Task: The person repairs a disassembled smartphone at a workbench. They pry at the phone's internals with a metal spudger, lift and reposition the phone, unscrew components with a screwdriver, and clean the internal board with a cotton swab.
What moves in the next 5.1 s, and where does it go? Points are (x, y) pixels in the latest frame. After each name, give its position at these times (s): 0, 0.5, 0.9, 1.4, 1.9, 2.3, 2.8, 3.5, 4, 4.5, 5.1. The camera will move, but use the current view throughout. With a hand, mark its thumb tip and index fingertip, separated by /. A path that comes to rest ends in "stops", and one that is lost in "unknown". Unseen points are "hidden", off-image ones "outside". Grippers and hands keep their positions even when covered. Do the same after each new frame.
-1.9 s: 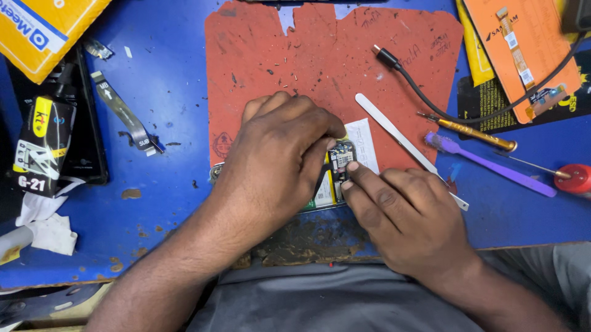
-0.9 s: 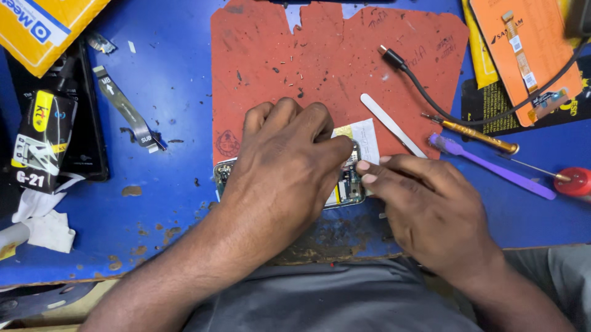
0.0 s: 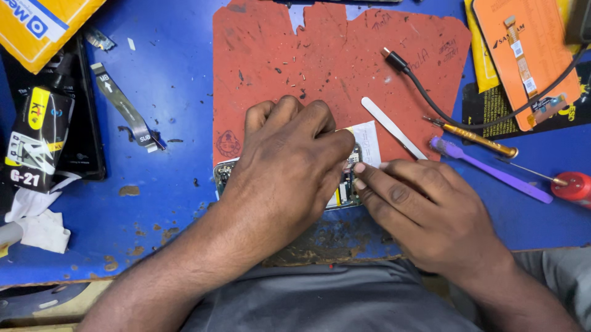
opened smartphone: (289, 182) (289, 180) (285, 181) (282, 184) (279, 185) (279, 181) (280, 178) (282, 170) (282, 174) (281, 177) (282, 182)
left hand: (340, 166)/(346, 150) (337, 157)/(342, 142) (323, 163)/(338, 140) (311, 167)/(335, 139) (313, 167)/(331, 143) (321, 161)/(328, 140) (314, 158)/(326, 139) (322, 149)/(327, 133) (321, 154)/(331, 141) (336, 151)/(328, 142) (341, 152)/(338, 135)
right hand: (379, 209)/(363, 186) (368, 196)/(354, 171) (357, 190)/(363, 172) (350, 190)/(357, 167) (348, 193)/(359, 167) (350, 185)/(360, 158) (353, 182)/(360, 156) (355, 175)/(359, 152) (352, 179)/(360, 160) (353, 198)/(345, 168) (368, 205)/(353, 180)

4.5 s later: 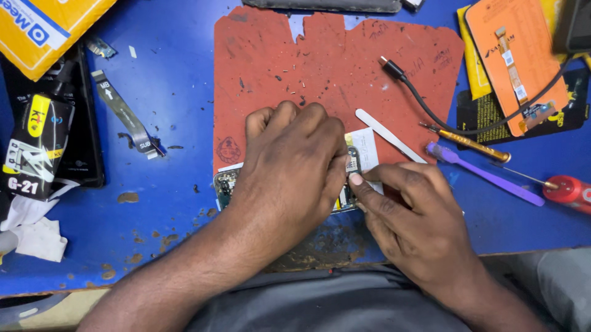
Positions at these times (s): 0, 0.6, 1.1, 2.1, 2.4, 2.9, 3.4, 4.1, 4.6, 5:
opened smartphone: (289, 188) (290, 193) (289, 193) (284, 202) (283, 202) stops
left hand: (343, 163)/(335, 154) (348, 163)/(345, 148) (353, 171)/(350, 144) (339, 173)/(347, 143) (339, 172)/(348, 140) (330, 172)/(344, 139) (326, 173)/(341, 142) (324, 177)/(338, 149) (323, 183)/(338, 147) (318, 180)/(333, 156)
right hand: (359, 207)/(351, 179) (373, 214)/(359, 191) (375, 215)/(364, 192) (367, 219)/(352, 202) (365, 209)/(347, 194) (365, 200)/(344, 184) (361, 199)/(345, 185) (366, 201)/(344, 187) (357, 202)/(340, 188) (368, 199)/(346, 184)

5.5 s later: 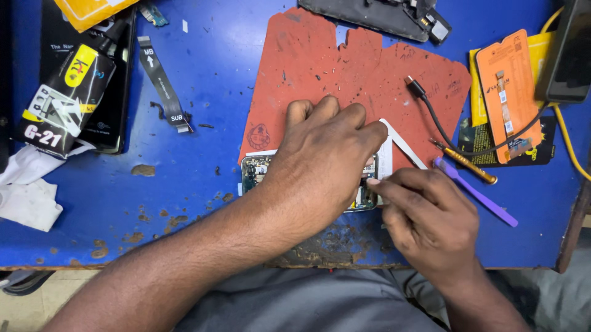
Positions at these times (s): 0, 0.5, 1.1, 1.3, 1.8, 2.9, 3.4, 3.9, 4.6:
opened smartphone: (311, 184) (312, 185) (313, 184) (313, 184) (314, 182) (319, 191) (324, 222) (326, 222) (333, 226)
left hand: (355, 166)/(371, 145) (362, 170)/(374, 145) (358, 165)/(374, 145) (356, 166)/(375, 143) (367, 173)/(385, 134) (385, 177)/(396, 147) (398, 193)/(407, 171) (400, 195)/(408, 172) (357, 284)/(371, 195)
right hand: (391, 195)/(379, 180) (380, 196)/(372, 175) (393, 193)/(380, 174) (392, 193)/(379, 175) (387, 206)/(383, 186) (400, 222)/(401, 203) (433, 245)/(429, 226) (411, 251)/(405, 224) (391, 256)/(402, 219)

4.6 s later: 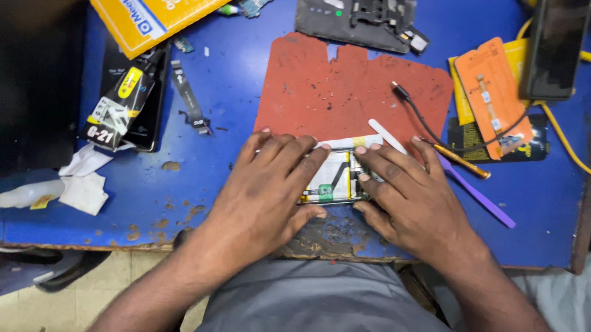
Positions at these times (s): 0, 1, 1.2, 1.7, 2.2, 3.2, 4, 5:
left hand: (323, 211)/(324, 145) (323, 209)/(335, 155) (310, 164)/(318, 145) (324, 141)/(320, 140) (324, 144)/(320, 138) (346, 135)/(341, 135) (184, 141)/(202, 138) (268, 214)/(257, 146)
right hand: (359, 209)/(363, 179) (341, 207)/(350, 178) (342, 209)/(351, 178) (346, 204)/(355, 174) (346, 201)/(355, 170) (349, 198)/(359, 170) (346, 211)/(356, 180) (352, 218)/(366, 191)

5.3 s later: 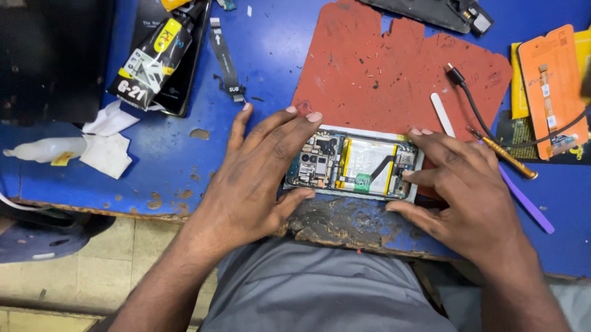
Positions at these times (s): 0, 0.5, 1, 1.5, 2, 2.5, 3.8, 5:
opened smartphone: (351, 165) (354, 166) (346, 167) (349, 166) (349, 166) (349, 166) (349, 166) (342, 176)
black speaker module with orange strip: (476, 18) (476, 18) (476, 18) (476, 18) (467, 13) (395, 148) (379, 212) (393, 184)
left hand: (309, 197)/(313, 120) (306, 184)/(311, 134) (244, 153)/(265, 143) (338, 30)/(365, 17) (308, 56)/(337, 14) (408, 172)/(413, 142) (383, 248)/(392, 239) (372, 235)/(387, 217)
right hand: (392, 210)/(414, 178) (404, 209)/(419, 184) (421, 191)/(412, 170) (494, 88)/(498, 81) (495, 12)/outside (422, 176)/(458, 160) (393, 254)/(412, 248) (413, 200)/(419, 173)

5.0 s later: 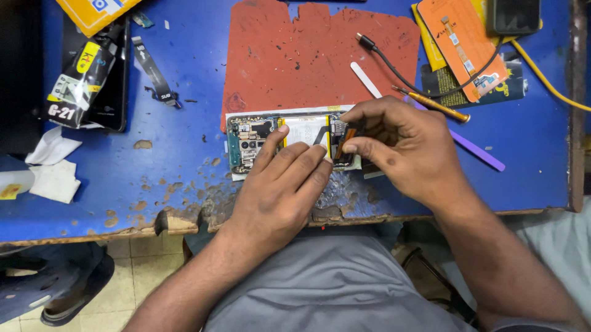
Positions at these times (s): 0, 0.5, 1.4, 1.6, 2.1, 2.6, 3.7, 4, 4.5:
opened smartphone: (291, 143) (288, 141) (288, 142) (290, 141) (289, 140) (291, 137) (287, 131) (280, 134) (278, 129)
black speaker module with orange strip: (345, 145) (336, 130) (338, 126) (338, 124) (337, 118) (340, 117) (341, 120) (340, 124) (331, 111)
left hand: (319, 183)/(326, 161) (313, 175)/(320, 156) (323, 174)/(330, 152) (324, 172)/(327, 158) (327, 169)/(331, 151) (324, 168)/(334, 146) (314, 152)/(331, 125) (317, 150)/(327, 131) (306, 136)/(310, 127)
right hand: (351, 142)/(349, 116) (340, 135)/(333, 108) (336, 140)/(341, 96) (341, 132)/(347, 95) (344, 133)/(339, 103) (354, 131)/(340, 106) (375, 166)/(340, 150) (366, 171)/(339, 150) (438, 87)/(451, 72)

